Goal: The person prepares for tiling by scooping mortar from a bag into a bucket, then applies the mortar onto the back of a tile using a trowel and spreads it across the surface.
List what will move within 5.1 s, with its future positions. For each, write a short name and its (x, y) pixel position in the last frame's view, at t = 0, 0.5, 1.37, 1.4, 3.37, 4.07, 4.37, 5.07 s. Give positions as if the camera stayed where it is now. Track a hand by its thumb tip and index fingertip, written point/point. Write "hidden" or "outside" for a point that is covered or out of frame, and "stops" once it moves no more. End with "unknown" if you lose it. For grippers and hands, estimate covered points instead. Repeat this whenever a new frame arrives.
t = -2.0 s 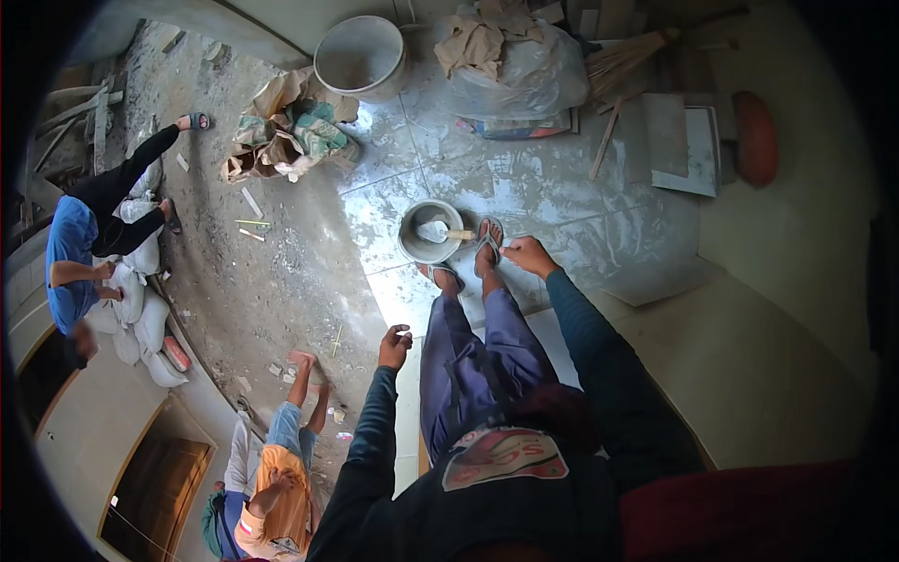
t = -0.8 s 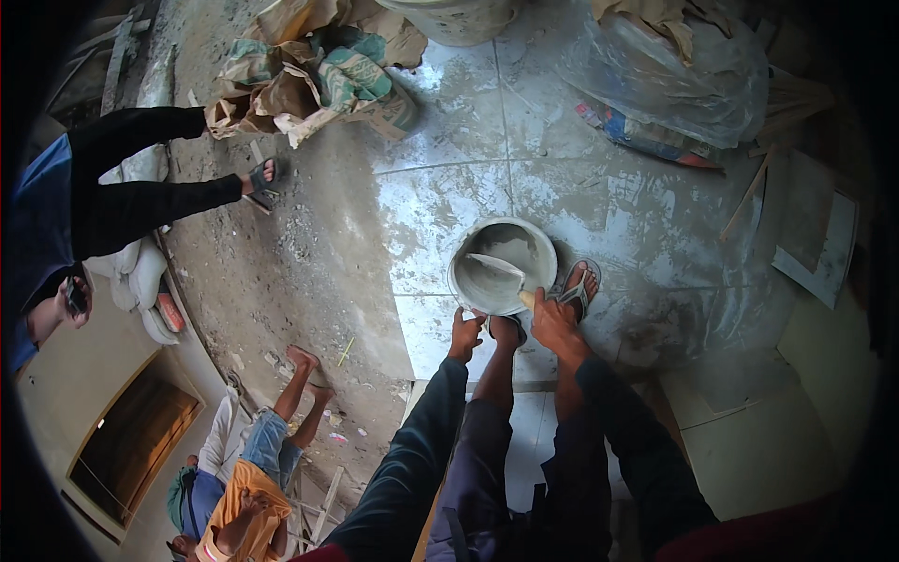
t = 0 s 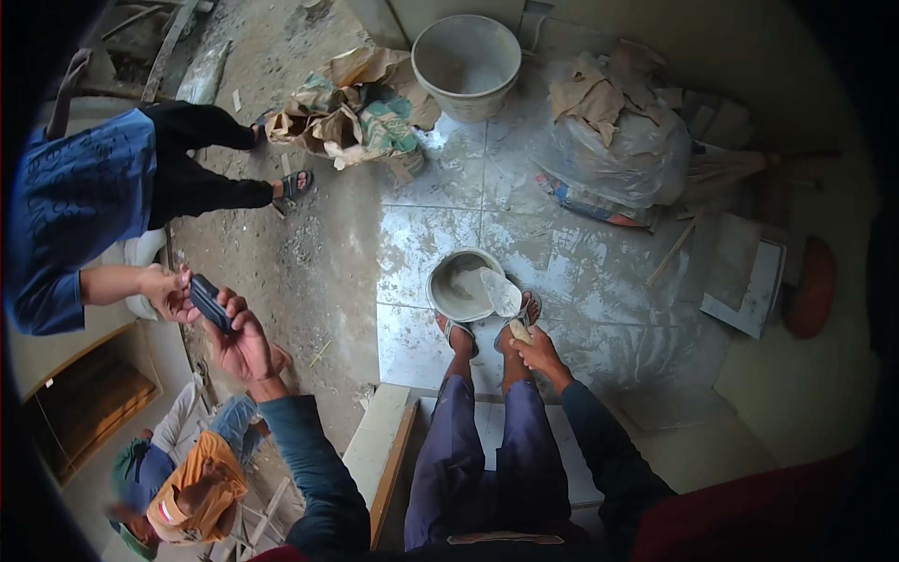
trowel with wooden handle: (506, 301) (519, 297) (420, 346) (418, 354) (530, 398) (670, 350) (652, 344) (661, 320)
small black handheld device: (211, 303) (429, 409) (468, 501) (465, 504) hidden hidden hidden hidden
left hand: (209, 324)/(219, 294) (428, 429)/(415, 415) (468, 531)/(471, 525) (465, 533)/(468, 528) (479, 452)/(471, 446) (472, 464)/(465, 459) (441, 431)/(434, 427) (487, 392)/(478, 387)
right hand: (511, 340)/(520, 337) (527, 339)/(531, 338) (425, 359)/(441, 359) (426, 365)/(441, 365) (546, 390)/(540, 401) (675, 345)/(659, 352) (649, 348)/(641, 351) (642, 330)/(642, 338)

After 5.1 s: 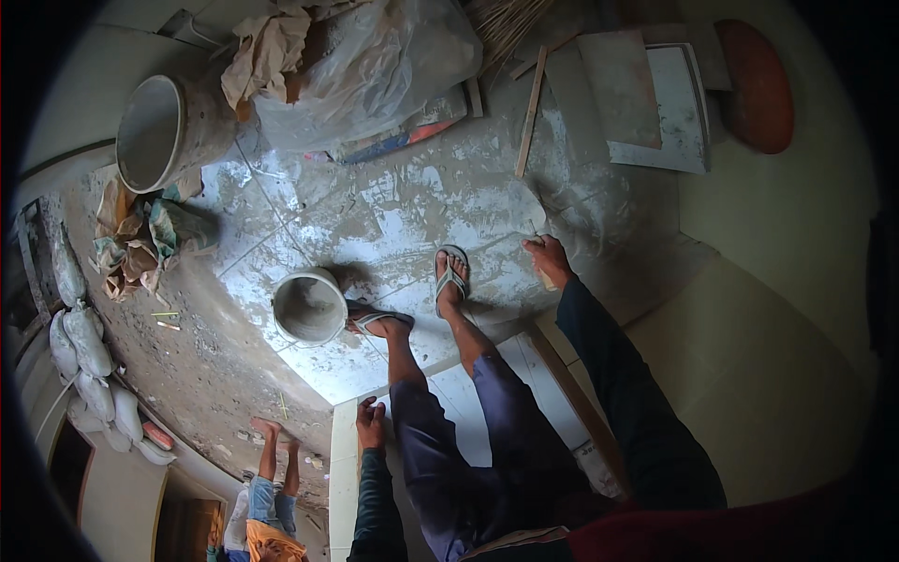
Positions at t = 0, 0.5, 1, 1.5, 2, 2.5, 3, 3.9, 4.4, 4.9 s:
trowel with wooden handle: (537, 222) (475, 127) outside outside outside outside outside hidden hidden hidden
torn paper mortar bag in clear plastic: (362, 70) (362, 70) (353, 85) (337, 69) (319, 76) (361, 94) (367, 90) (371, 88) (374, 91) (387, 96)
left hand: (382, 404)/(375, 400) (324, 224)/(303, 218) (278, 66)/(267, 38) outside (229, 35)/(217, 52) (295, 135)/(294, 140) (305, 115)/(301, 128) (320, 138)/(322, 150) (320, 137)/(325, 144) (347, 154)/(350, 157)
right hand: (524, 241)/(531, 248) (469, 172)/(484, 170) (371, 14)/outside (373, 9)/outside outside outside (459, 22)/(456, 20) outside (424, 29)/(426, 26) (453, 22)/(452, 19)

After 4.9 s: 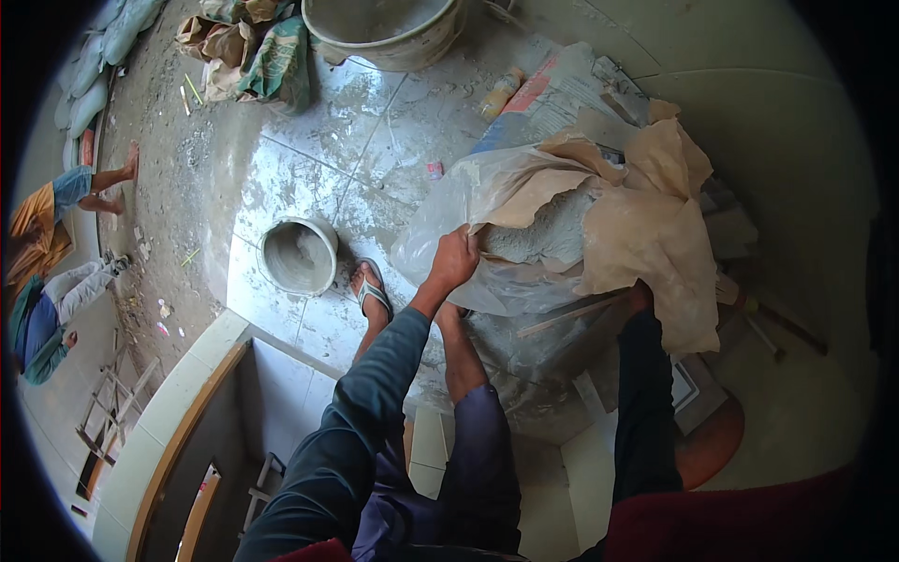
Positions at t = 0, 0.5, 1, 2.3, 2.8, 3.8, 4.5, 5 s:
trowel with wooden handle: hidden hidden hidden hidden (176, 270) (475, 350) (510, 350) (518, 367)
small grey bucket: (298, 256) (298, 256) (298, 256) (298, 256) (298, 256) (310, 257) (307, 229) (307, 229)
torn paper mortar bag in clear plastic: (541, 229) (439, 268) (365, 245) (196, 336) (213, 307) (204, 299) stops
left hand: (474, 234)/(472, 234) (389, 291)/(392, 290) (362, 253)/(363, 257) (241, 354)/(257, 357) (267, 337)/(283, 343) (272, 257)/(271, 244) (266, 256)/(258, 245) (281, 248)/(280, 249)
right hand: (633, 259)/(635, 251) (601, 262)/(604, 251) (529, 253)/(537, 239) (174, 284)/(173, 277) (207, 272)/(203, 260) (473, 356)/(464, 367) (494, 358)/(487, 356) (535, 359)/(537, 359)

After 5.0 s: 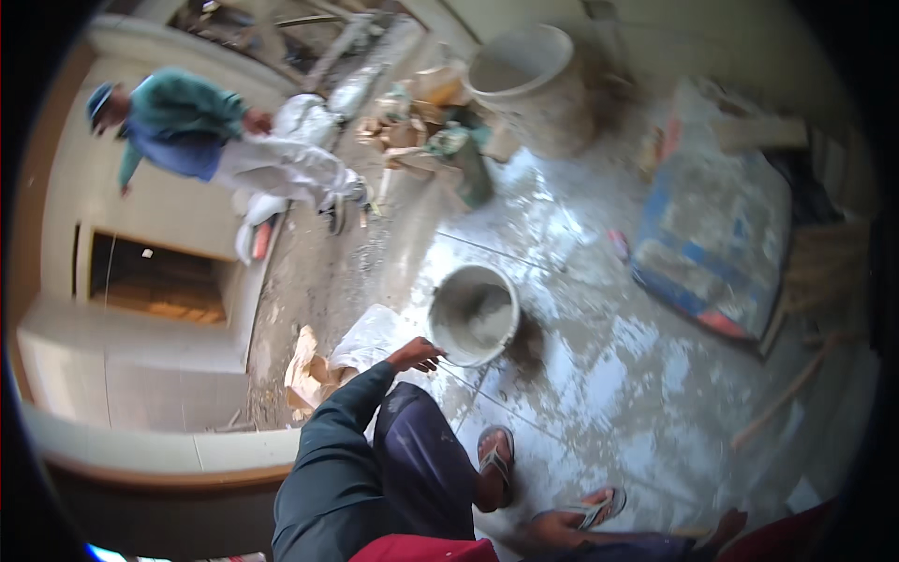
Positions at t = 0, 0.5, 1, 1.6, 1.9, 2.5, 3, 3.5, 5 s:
trowel with wooden handle: (720, 489) (723, 515) (725, 539) stops
thin wooden stick: (784, 393) (784, 393) (753, 482) (740, 473) stops
short flat wooden plank: (768, 321) (768, 321) (768, 321) (769, 325) (773, 334) (772, 349) (762, 446) outside outside
left hand: (443, 351)/(441, 358) (444, 347)/(434, 351) (466, 307)/(457, 301) (489, 419)/(489, 397) (466, 436)/(467, 418) (492, 423)/(496, 402) (488, 432)/(494, 412) (498, 447)/(509, 424) (473, 434)/(516, 407)
right hand: (732, 490)/(735, 490) (784, 410)/(795, 410) (720, 500)/(727, 498) (740, 335)/(756, 335) (757, 340)/(766, 343) (770, 352)/(772, 357) (780, 469)/(769, 471) outside outside

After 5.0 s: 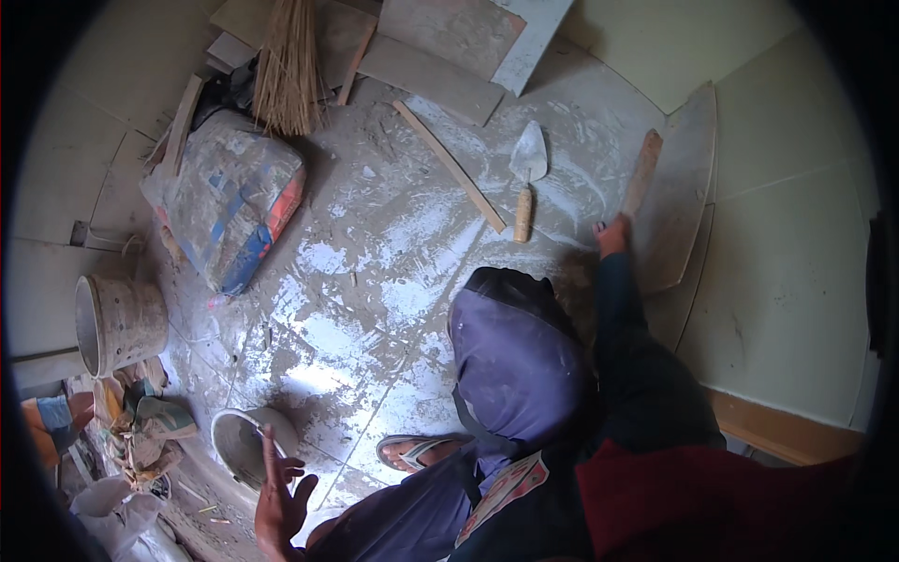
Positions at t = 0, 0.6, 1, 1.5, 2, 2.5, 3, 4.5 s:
short flat wooden plank: (641, 174) hidden hidden hidden (599, 149) stops
large beige tile with notched corner: (677, 190) (611, 164) (613, 163) (622, 163) (673, 195) (660, 191) (662, 198) (637, 166)
left hand: (302, 483)/(262, 434) (289, 474)/(254, 434) (288, 448)/(268, 408) (292, 464)/(279, 430) (288, 452)/(279, 419) (290, 461)/(279, 428) (290, 463)/(274, 430) (297, 456)/(284, 429)
right hand: (616, 210)/(607, 212) (522, 168)/(540, 143) (551, 174)/(582, 157) (571, 167)/(591, 145) (692, 193)/(704, 193) (696, 191)/(699, 194) (692, 195)/(710, 184) (541, 181)/(554, 181)

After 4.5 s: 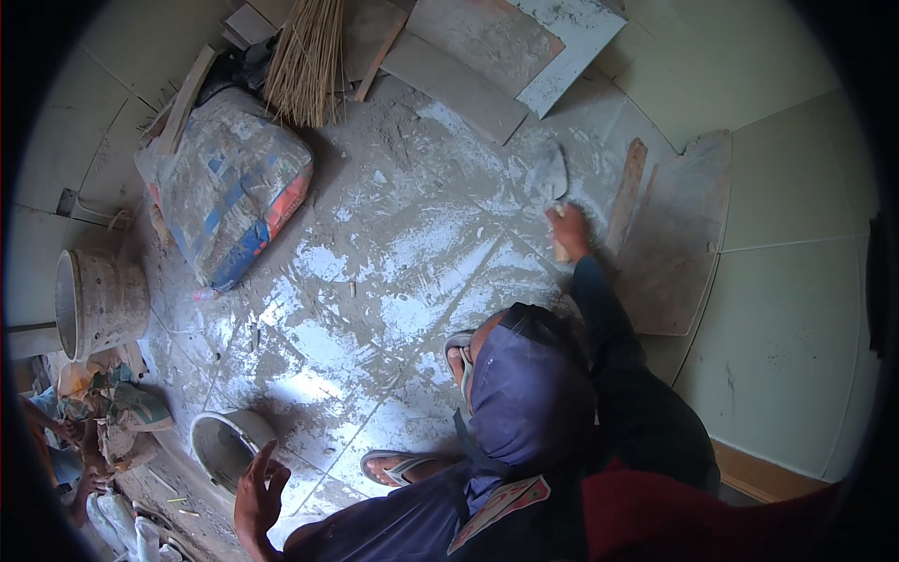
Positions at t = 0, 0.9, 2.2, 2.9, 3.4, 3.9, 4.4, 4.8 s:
trowel with wooden handle: (553, 188) (571, 160) (462, 197) stops
small grey bucket: (230, 448) (230, 448) (230, 448) (230, 448) (250, 441) (238, 429) (234, 431) (242, 463)
long narrow grey tile: (454, 89) (454, 89) (465, 81) (462, 75) (364, 134) (213, 418) (183, 458) (191, 460)
left hand: (291, 466)/(278, 436) (282, 451)/(271, 426) (278, 436)/(268, 413) (256, 437)/(242, 413) (263, 495)/(271, 505) (249, 470)/(250, 468) (239, 472)/(250, 466) (240, 488)/(238, 488)
right hand: (565, 206)/(576, 207) (580, 179)/(585, 183) (526, 118)/(526, 126) (537, 109)/(531, 104) (516, 97)/(499, 98) (190, 340)/(197, 337) (156, 441)/(166, 425) (168, 440)/(177, 427)

